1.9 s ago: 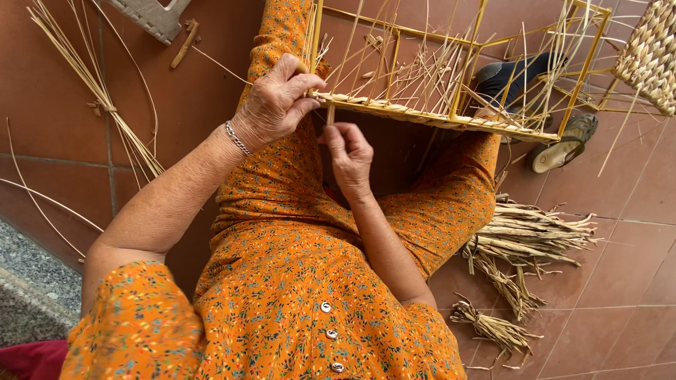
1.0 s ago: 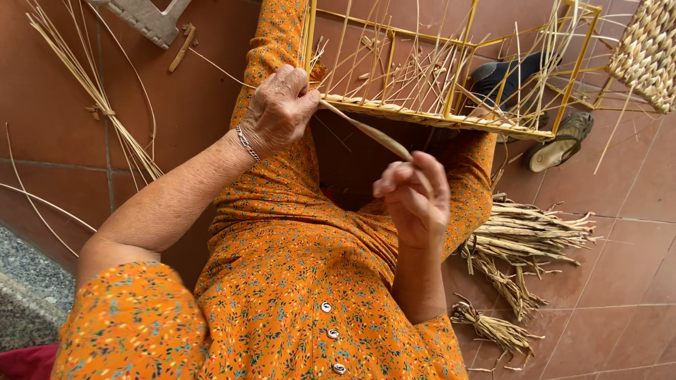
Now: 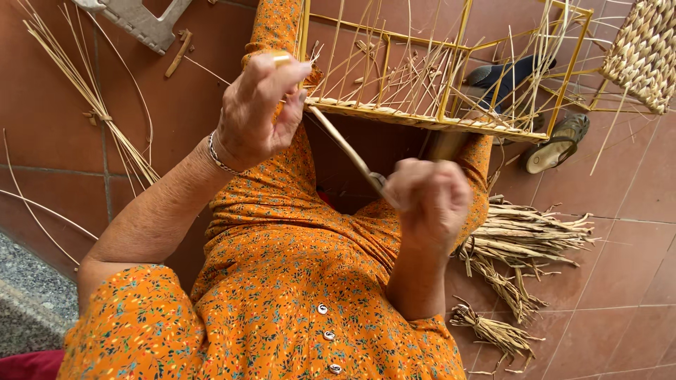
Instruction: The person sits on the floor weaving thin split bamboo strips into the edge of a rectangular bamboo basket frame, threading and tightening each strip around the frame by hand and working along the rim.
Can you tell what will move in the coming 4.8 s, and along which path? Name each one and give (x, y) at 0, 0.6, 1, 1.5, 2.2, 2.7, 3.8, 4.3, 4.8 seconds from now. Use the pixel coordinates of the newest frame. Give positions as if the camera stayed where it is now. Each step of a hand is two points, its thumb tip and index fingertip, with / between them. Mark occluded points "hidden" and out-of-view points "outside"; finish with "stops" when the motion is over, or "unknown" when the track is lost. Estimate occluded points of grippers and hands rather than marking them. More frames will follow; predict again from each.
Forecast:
narrow tan weaving strip: (375, 179) (305, 44) (332, 38) (344, 67) (334, 62) (334, 139) (330, 124) (338, 145) (302, 157)
left hand: (293, 82)/(305, 60) (306, 60)/(308, 54) (324, 94)/(326, 87) (319, 106)/(316, 102) (325, 95)/(329, 94) (311, 101)/(334, 92) (325, 88)/(323, 91) (328, 98)/(326, 96) (318, 93)/(321, 94)
right hand: (444, 177)/(424, 181) (342, 125)/(338, 126) (325, 112)/(321, 117) (326, 110)/(326, 111) (320, 117)/(322, 114) (334, 166)/(338, 158) (328, 126)/(336, 130) (340, 158)/(345, 158) (301, 167)/(303, 165)

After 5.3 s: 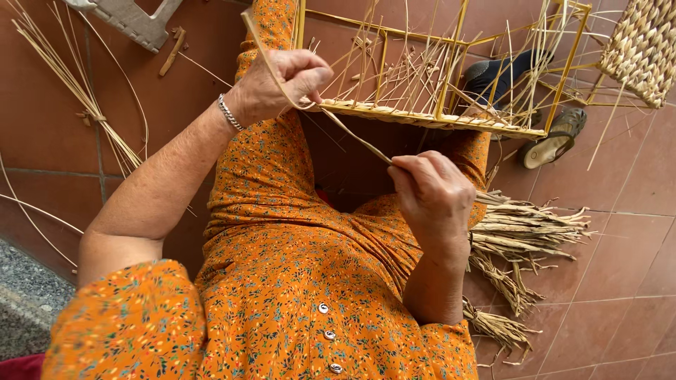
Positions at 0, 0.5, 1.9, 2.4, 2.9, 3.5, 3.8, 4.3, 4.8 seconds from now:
narrow tan weaving strip: (269, 65) hidden hidden hidden (284, 30) (290, 37) stops
flat pale weaving strip: (372, 149) (341, 20) hidden hidden (285, 23) (315, 29) (325, 53) (338, 69) (322, 58)
right hand: (389, 165)/(396, 159) (424, 117)/(434, 119) (308, 144)/(319, 109) (309, 143)/(310, 112) (316, 143)/(316, 122) (320, 136)/(323, 109) (321, 138)/(323, 109) (317, 133)/(324, 109) (320, 107)/(320, 108)

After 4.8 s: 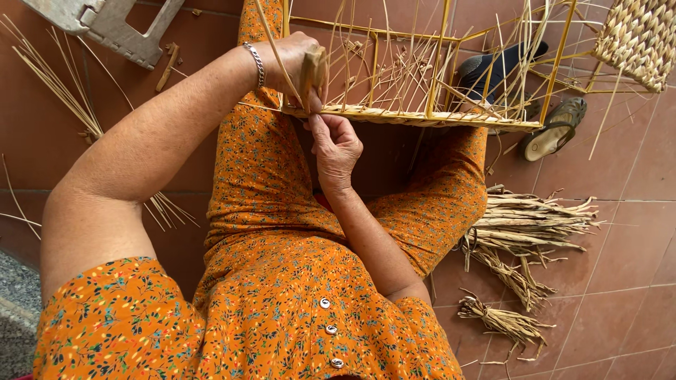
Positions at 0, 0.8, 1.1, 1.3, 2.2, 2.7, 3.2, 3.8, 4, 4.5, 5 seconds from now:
flat pale weaving strip: (314, 63) (328, 137) (312, 150) (316, 145) (383, 159) (333, 141) (302, 98) (314, 110) (307, 102) (309, 101) (328, 137)
left hand: (316, 112)/(317, 97) (305, 120)/(314, 104) (308, 111)/(310, 104) (308, 110)/(306, 107) (292, 91)/(314, 85) (324, 93)/(322, 82) (312, 105)/(319, 95) (314, 105)/(316, 98) (311, 110)/(320, 104) (320, 97)/(320, 92) (300, 118)/(321, 91)
right hand: (315, 112)/(315, 113) (316, 147)/(325, 125) (309, 129)/(307, 130) (311, 135)/(311, 140) (411, 161)/(397, 165) (353, 126)/(337, 138) (311, 143)/(308, 124) (312, 121)/(313, 110) (313, 118)/(314, 111) (314, 122)/(315, 127) (326, 149)/(345, 128)

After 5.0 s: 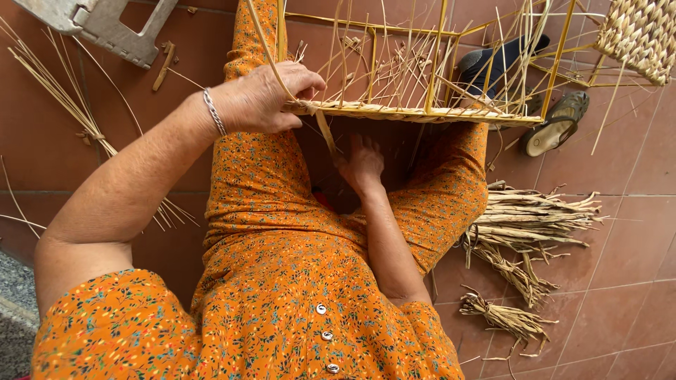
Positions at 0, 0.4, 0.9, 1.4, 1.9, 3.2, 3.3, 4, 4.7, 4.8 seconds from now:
flat pale weaving strip: (327, 135) (319, 139) (337, 134) (401, 153) (328, 119) (331, 93) (322, 92) (323, 87) (346, 134) (344, 133)
left hand: (299, 116)/(319, 88) (313, 111)/(309, 100) (317, 113)/(308, 107) (300, 76)/(309, 54) (311, 91)/(314, 66) (326, 111)/(326, 101) (325, 114)/(331, 106) (326, 111)/(330, 105) (308, 115)/(322, 107) (308, 124)/(323, 108)
right hand: (325, 147)/(344, 125) (316, 127)/(318, 132) (344, 138)/(348, 149) (388, 153)/(387, 130) (338, 126)/(339, 145) (327, 117)/(330, 121) (328, 118)/(332, 122) (328, 119)/(331, 119) (365, 150)/(373, 150) (362, 149)/(372, 131)

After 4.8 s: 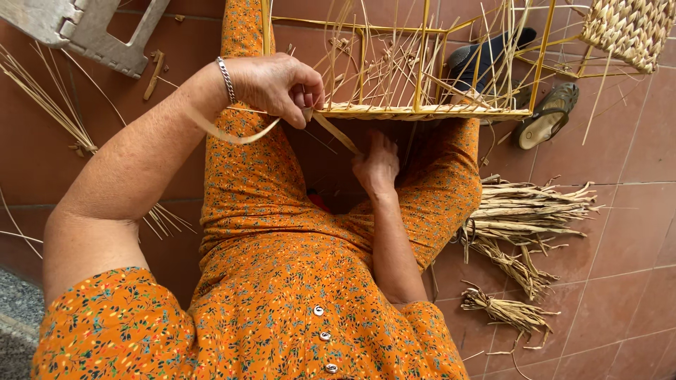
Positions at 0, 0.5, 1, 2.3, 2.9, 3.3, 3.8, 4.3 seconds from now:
flat pale weaving strip: (338, 134) (342, 131) (330, 140) (312, 107) (320, 86) (322, 87) (319, 84) (339, 132)
left hand: (301, 126)/(315, 110) (319, 106)/(317, 103) (313, 86)/(317, 88) (314, 93)/(320, 88) (315, 108)/(322, 94) (313, 92)/(317, 100) (319, 110)/(327, 97) (302, 119)/(318, 103)
right hand: (357, 149)/(365, 130) (333, 123)/(342, 129) (330, 145)/(337, 149) (346, 121)/(333, 126) (322, 113)/(325, 121) (322, 109)/(325, 119) (321, 114)/(319, 121) (346, 138)/(361, 125)

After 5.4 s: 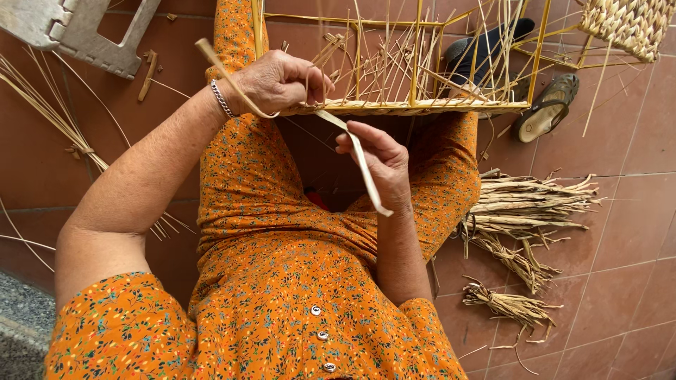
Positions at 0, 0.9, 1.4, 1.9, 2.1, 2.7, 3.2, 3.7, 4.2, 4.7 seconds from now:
flat pale weaving strip: (360, 158) (308, 132) stops
wide tan weaving strip: hidden (317, 100) (313, 89) (321, 99) (312, 89) (333, 116) (339, 123) (346, 132) (342, 120) (348, 156)
left hand: (304, 92)/(323, 95) (319, 88)/(323, 83) (330, 101)/(327, 88) (321, 96)/(323, 95) (316, 110)/(330, 104) (311, 100)/(334, 104) (330, 98)/(330, 105) (330, 94)/(331, 96) (327, 93)/(323, 101) (313, 84)/(332, 81)
right hand: (357, 149)/(353, 130) (333, 109)/(325, 112) (330, 111)/(335, 122) (328, 108)/(334, 119) (328, 111)/(334, 120) (345, 125)/(345, 134) (352, 131)/(355, 135) (354, 151)/(377, 123) (336, 116)/(343, 120) (346, 145)/(345, 134)

